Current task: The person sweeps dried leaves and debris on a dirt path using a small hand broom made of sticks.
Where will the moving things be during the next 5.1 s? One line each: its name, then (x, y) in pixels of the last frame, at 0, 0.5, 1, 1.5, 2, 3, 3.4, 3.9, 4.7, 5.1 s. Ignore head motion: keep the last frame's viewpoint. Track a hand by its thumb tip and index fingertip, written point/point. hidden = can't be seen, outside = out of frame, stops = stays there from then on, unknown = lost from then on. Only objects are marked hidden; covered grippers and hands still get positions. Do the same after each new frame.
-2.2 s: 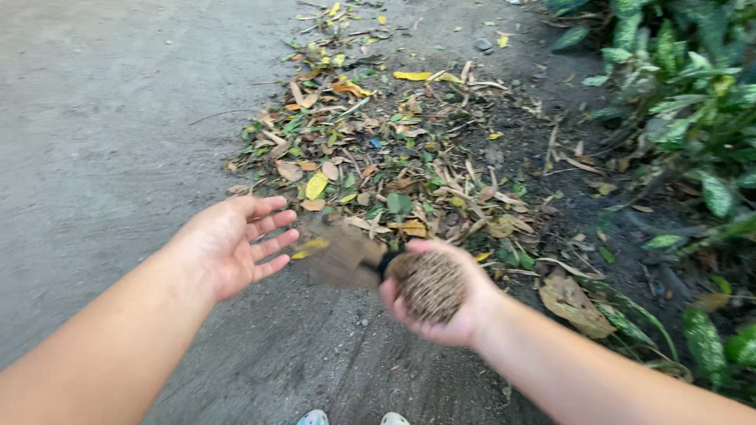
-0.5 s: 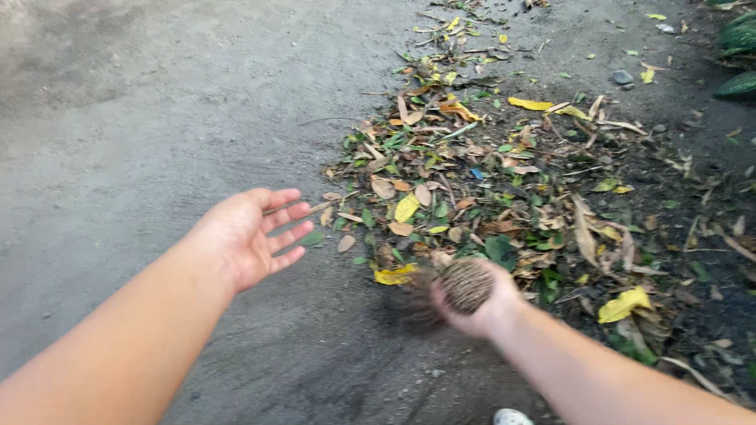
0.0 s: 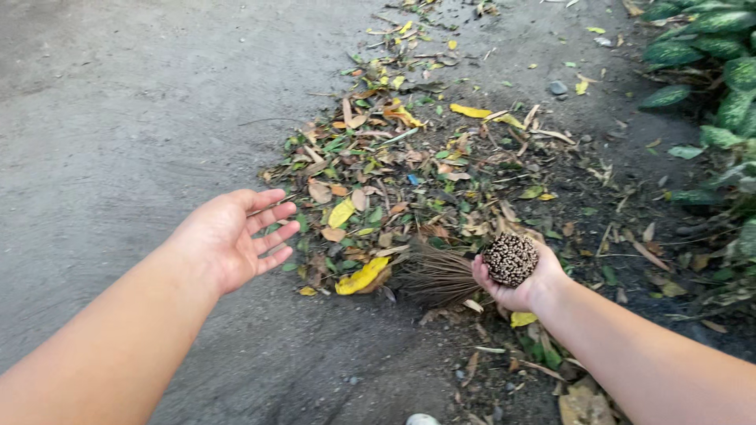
stick hand broom: (475, 269) (555, 225) (408, 302) (526, 251) (540, 232) (672, 308) (650, 420) (733, 328) (699, 355) outside
pile of dried leaves and debris: (431, 195) (461, 205) (469, 210) (455, 206) (458, 204) (521, 213) (536, 216) (546, 223) stops
left hand: (263, 200)/(282, 198) (324, 194)/(338, 191) (282, 241)/(301, 230) (293, 221)/(310, 216) (317, 208)/(333, 203) (436, 201)/(449, 200) (464, 210)/(478, 211) (470, 218)/(482, 221) (471, 219)/(481, 222) (490, 215)/(498, 217)
right hand: (514, 242)/(487, 250) (571, 198)/(549, 203) (430, 263)/(409, 284) (558, 229)/(536, 238) (564, 198)/(531, 208) (723, 280)/(692, 303) (711, 371)/(673, 402) outside/(746, 341) (748, 348)/(717, 369) outside

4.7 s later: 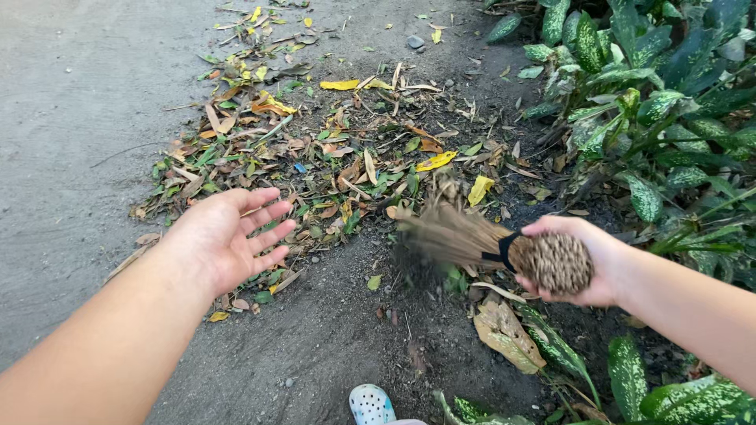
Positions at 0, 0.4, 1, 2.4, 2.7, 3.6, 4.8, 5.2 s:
stick hand broom: (502, 249) (561, 271) (517, 206) (391, 272) (402, 211) (93, 332) (75, 275) (265, 171)
pile of dried leaves and debris: (337, 175) (339, 173) (337, 169) (312, 164) (299, 172) (202, 181) (175, 162) (245, 137)
left hand: (257, 197)/(278, 196) (275, 187)/(294, 186) (263, 188)/(284, 187) (198, 193)/(219, 189) (138, 213)/(162, 205) outside outside outside
right hand: (527, 230)/(519, 255) (595, 230)/(575, 274) (537, 198)/(529, 214) (413, 229)/(403, 265) (408, 182)/(408, 201) (115, 283)/(86, 330) (89, 234)/(63, 263) (274, 138)/(266, 153)

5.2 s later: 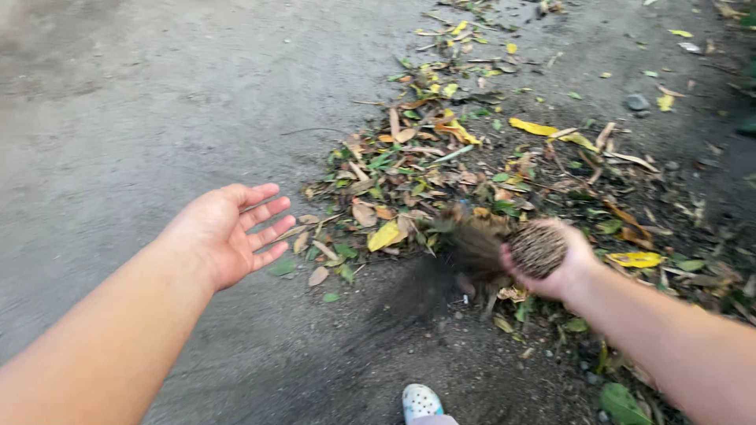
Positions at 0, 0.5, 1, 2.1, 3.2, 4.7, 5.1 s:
stick hand broom: (508, 250) (489, 191) (266, 263) (243, 229) (328, 153) (192, 159) (298, 166)
pile of dried leaves and debris: (502, 207) (512, 187) (412, 193) (355, 166) (391, 129) (315, 115) (342, 95)
left hand: (259, 195)/(277, 191) (266, 166)/(284, 163) (108, 171)/(136, 168) (109, 153)/(136, 154) (140, 116)/(162, 116) (66, 93)/(90, 95) (117, 73)/(138, 77)
right hand: (539, 222)/(516, 231) (489, 160)/(471, 163) (285, 229)/(255, 247) (266, 193)/(233, 215) (334, 128)/(316, 134) (208, 134)/(183, 149) (323, 141)/(304, 153)

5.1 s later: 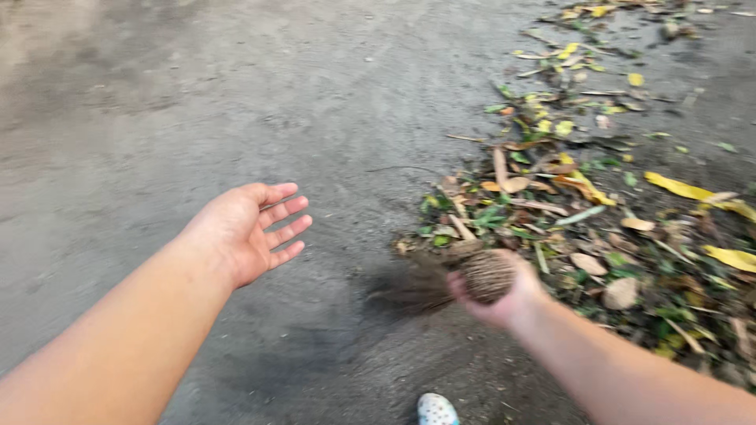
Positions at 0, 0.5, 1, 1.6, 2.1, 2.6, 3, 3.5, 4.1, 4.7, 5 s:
stick hand broom: (455, 281) (623, 222) (412, 194) (545, 197) (514, 158) (399, 211) (534, 179) (519, 173) outside (656, 110) (487, 108)
pile of dried leaves and debris: (608, 248) (723, 242) (622, 203) (614, 187) (627, 185) (627, 185) (628, 184) (699, 178) outside outside outside
left hand: (276, 194)/(295, 191) (375, 148)/(389, 148) (307, 129)/(323, 129) (317, 89)/(332, 93) (330, 79)/(345, 82) (286, 93)/(302, 96) (322, 72)/(336, 78) (402, 56)/(414, 61) (568, 49)/(574, 55) (524, 16)/(531, 20) (431, 1)/(441, 6)
right hand: (495, 252)/(463, 262) (650, 201)/(622, 198) (435, 163)/(407, 173) (569, 187)/(555, 195) (548, 136)/(517, 142) (437, 183)/(414, 205) (552, 157)/(538, 161) (564, 153)/(520, 163) outside (707, 82)/(662, 87) (511, 79)/(490, 91)

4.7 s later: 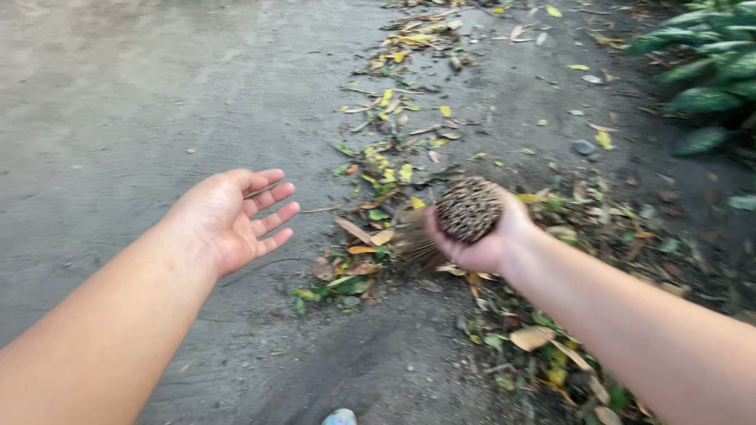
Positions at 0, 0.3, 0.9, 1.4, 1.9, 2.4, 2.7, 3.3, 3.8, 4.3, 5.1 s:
stick hand broom: (446, 221) (286, 256) (445, 219) (342, 210) (481, 233) (537, 162) (390, 180) (323, 225) (401, 160) (344, 185) (458, 121)
pile of dried leaves and debris: (573, 277) (573, 277) (489, 246) (488, 222) (554, 231) (569, 234) (531, 203) (443, 205) (494, 203) (486, 168) (533, 136)
left hand: (263, 183)/(281, 176) (144, 180)/(169, 174) (179, 148)/(202, 148) (197, 145)/(216, 143) (290, 131)/(304, 134) (318, 125)/(329, 125) (240, 127)/(254, 127) (119, 136)/(141, 136) (165, 107)/(185, 110) (226, 79)/(240, 84) (306, 44)/(318, 50)
right hand: (476, 188)/(443, 198) (303, 214)/(281, 238) (469, 202)/(458, 208) (368, 185)/(339, 199) (522, 212)/(500, 215) (552, 139)/(537, 139) (411, 153)/(388, 155) (351, 198)/(327, 209) (392, 142)/(387, 148) (364, 162)/(346, 173) (473, 103)/(460, 107)

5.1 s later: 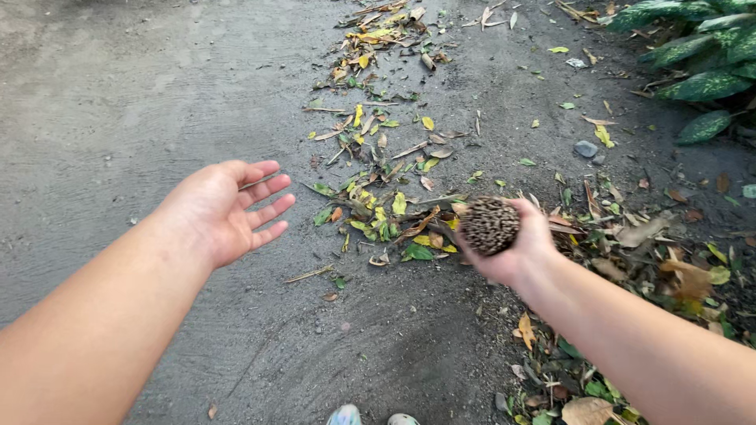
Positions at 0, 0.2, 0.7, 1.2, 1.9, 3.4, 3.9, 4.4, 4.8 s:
stick hand broom: (490, 227) (386, 223) (389, 246) (436, 188) (402, 186) (400, 124) (349, 90) (364, 106) (481, 65)
pile of dried leaves and debris: (632, 283) (577, 257) (514, 244) (543, 238) (530, 173) (464, 122) (457, 90) (477, 89) (513, 132)
left hand: (257, 174)/(276, 169) (221, 172)/(240, 165) (151, 162)/(173, 161) (181, 134)/(201, 133) (245, 93)/(259, 96) (205, 42)/(219, 45) (217, 23)/(230, 27) (251, 12)/(262, 16) outside/(296, 3)
right hand: (511, 204)/(488, 203) (415, 201)/(383, 206) (424, 222)/(400, 226) (433, 167)/(426, 168) (431, 164)/(410, 176) (417, 104)/(406, 116) (356, 71)/(350, 85) (384, 87)/(372, 97) (468, 53)/(463, 61)

